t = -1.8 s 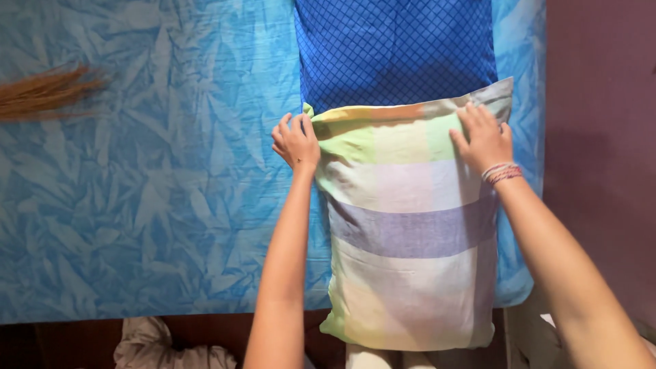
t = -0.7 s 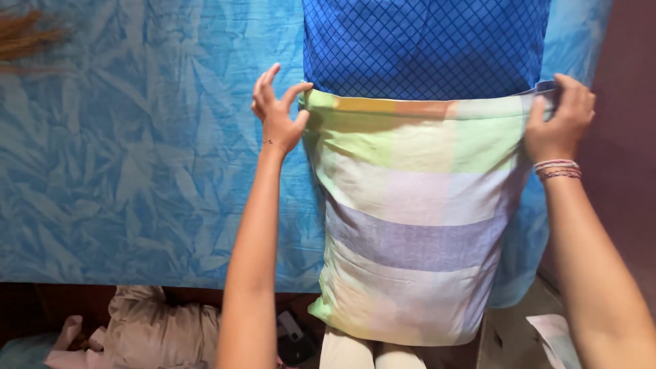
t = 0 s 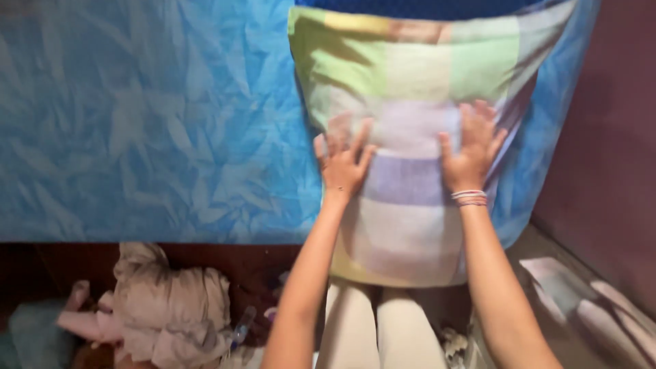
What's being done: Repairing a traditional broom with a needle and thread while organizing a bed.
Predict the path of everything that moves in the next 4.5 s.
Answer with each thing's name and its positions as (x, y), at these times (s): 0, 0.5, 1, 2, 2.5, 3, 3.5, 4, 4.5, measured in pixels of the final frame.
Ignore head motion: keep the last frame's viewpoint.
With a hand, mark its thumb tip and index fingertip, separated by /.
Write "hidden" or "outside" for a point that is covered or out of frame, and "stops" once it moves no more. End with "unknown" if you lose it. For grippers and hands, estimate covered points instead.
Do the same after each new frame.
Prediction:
pastel plaid pillow: (410, 152) (396, 158) (407, 161) (407, 161) (407, 161) hidden hidden hidden hidden
left hand: (372, 148)/(364, 122) (340, 232)/(317, 216) (299, 268)/(284, 258) outside outside outside outside outside outside
right hand: (436, 136)/(463, 106) (447, 227)/(466, 213) (514, 258)/(506, 243) (264, 223)/(269, 192) outside/(37, 257) outside outside outside outside

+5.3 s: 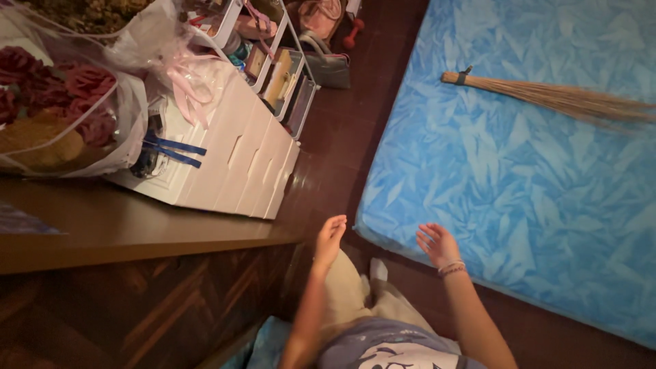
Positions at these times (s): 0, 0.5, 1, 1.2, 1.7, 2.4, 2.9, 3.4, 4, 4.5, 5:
mattress with blue leaf-patterned sheet: (543, 154) (543, 154) (543, 154) (543, 154) (441, 185) (460, 174) (463, 189) (495, 189) (497, 199) (556, 206) outside
left hand: (343, 224)/(344, 216) (357, 204)/(359, 195) (376, 203)/(374, 190) (380, 205)/(378, 194) (375, 222)/(374, 212) (375, 220)/(382, 209) (377, 200)/(384, 191) (374, 191)/(376, 184) (393, 187)/(384, 172) (403, 209)/(412, 189) (435, 255)/(409, 236)
right hand: (435, 224)/(428, 225) (436, 236)/(432, 234) (416, 225)/(430, 218) (402, 219)/(410, 214) (390, 228)/(398, 224) (406, 231)/(412, 223) (402, 213)/(405, 208) (392, 202)/(395, 200) (408, 206)/(416, 197) (429, 217)/(433, 202) (491, 267)/(498, 251)

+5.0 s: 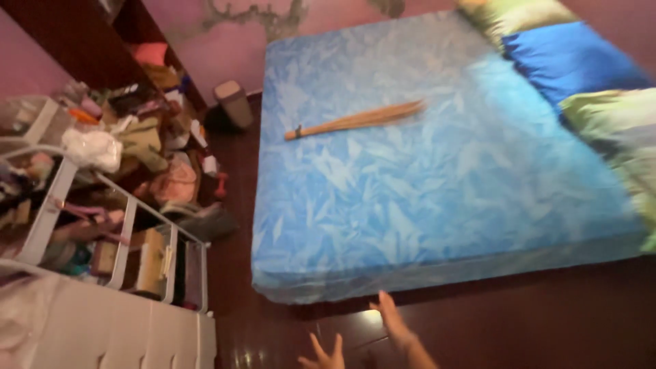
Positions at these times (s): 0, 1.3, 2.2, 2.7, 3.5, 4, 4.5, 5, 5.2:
mattress with blue leaf-patterned sheet: (420, 149) (420, 149) (420, 149) (420, 149) (420, 149) (420, 149) (420, 149) (553, 148) (559, 138)
left hand: (339, 330)/(305, 329) (629, 172)/(609, 149) outside outside outside outside outside outside outside
right hand: (370, 295)/(374, 279) outside outside outside outside outside outside outside outside

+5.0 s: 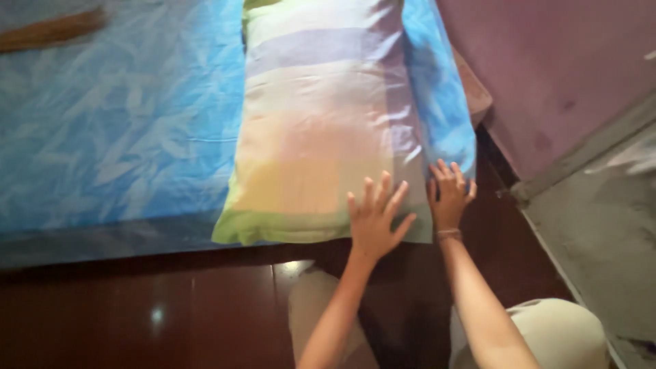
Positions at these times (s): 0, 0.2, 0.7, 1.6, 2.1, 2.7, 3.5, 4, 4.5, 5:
pastel plaid pillow: (323, 111) (323, 111) (317, 137) (326, 115) (320, 131) (327, 115) (327, 115) (327, 115) (327, 115) hidden
mattress with blue leaf-patterned sheet: (138, 103) (147, 81) (190, 87) (188, 142) (195, 158) (161, 143) (45, 78) stops
left hand: (412, 214)/(403, 184) (416, 224)/(422, 206) (426, 193)/(441, 210) (421, 159)/(451, 159) (417, 164)/(445, 168) (431, 220)/(443, 218) (309, 354)/(255, 305) outside outside outside
right hand: (431, 178)/(433, 166) (423, 177)/(425, 166) (457, 189)/(447, 177) (455, 171)/(462, 169) (440, 149)/(453, 143) (455, 136)/(463, 124) (348, 347)/(368, 311) (109, 362)/(112, 311) outside outside

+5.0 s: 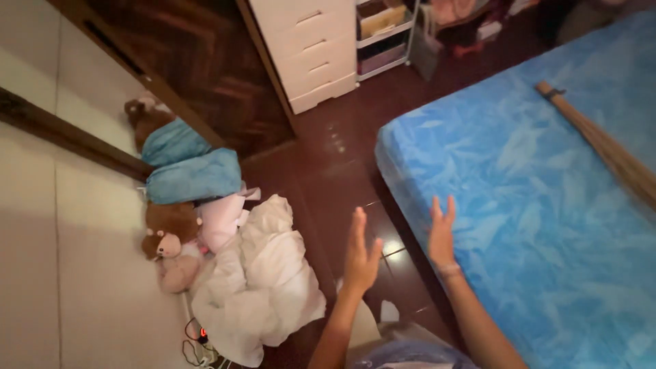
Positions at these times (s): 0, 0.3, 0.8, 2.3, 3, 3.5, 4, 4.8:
mattress with blue leaf-patterned sheet: (554, 195) (554, 195) (554, 195) (477, 129) (467, 133) (497, 135) (474, 132) (444, 145)
left hand: (378, 239)/(359, 212) (313, 150)/(297, 130) (336, 54)/(329, 32) (403, 124)/(411, 116) (403, 128)/(411, 122) (399, 133)/(401, 124) (401, 123)/(410, 122) (407, 110)/(416, 109)
right hand: (436, 212)/(439, 196) (395, 129)/(404, 121) (420, 84)/(427, 94) (400, 130)/(407, 127) (402, 131)/(410, 131) (412, 163)/(418, 163) (406, 136)/(411, 137) (411, 127)/(412, 123)

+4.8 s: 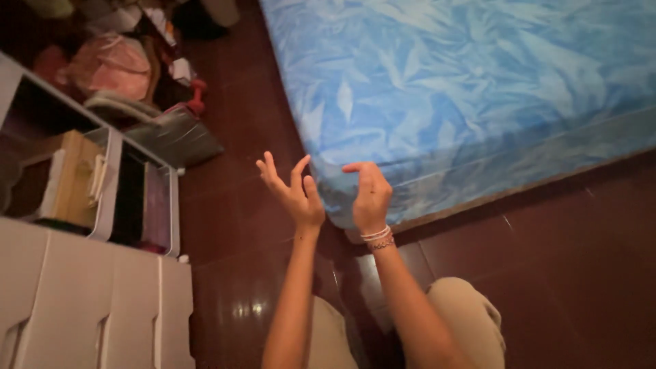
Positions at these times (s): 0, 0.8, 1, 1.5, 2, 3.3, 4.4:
mattress with blue leaf-patterned sheet: (472, 77) outside outside outside stops
left hand: (309, 175)/(307, 157) (348, 139)/(339, 117) (338, 133)/(330, 107) outside outside outside outside
right hand: (368, 167)/(351, 168) (358, 161)/(361, 158) (353, 168)/(345, 154) outside unknown

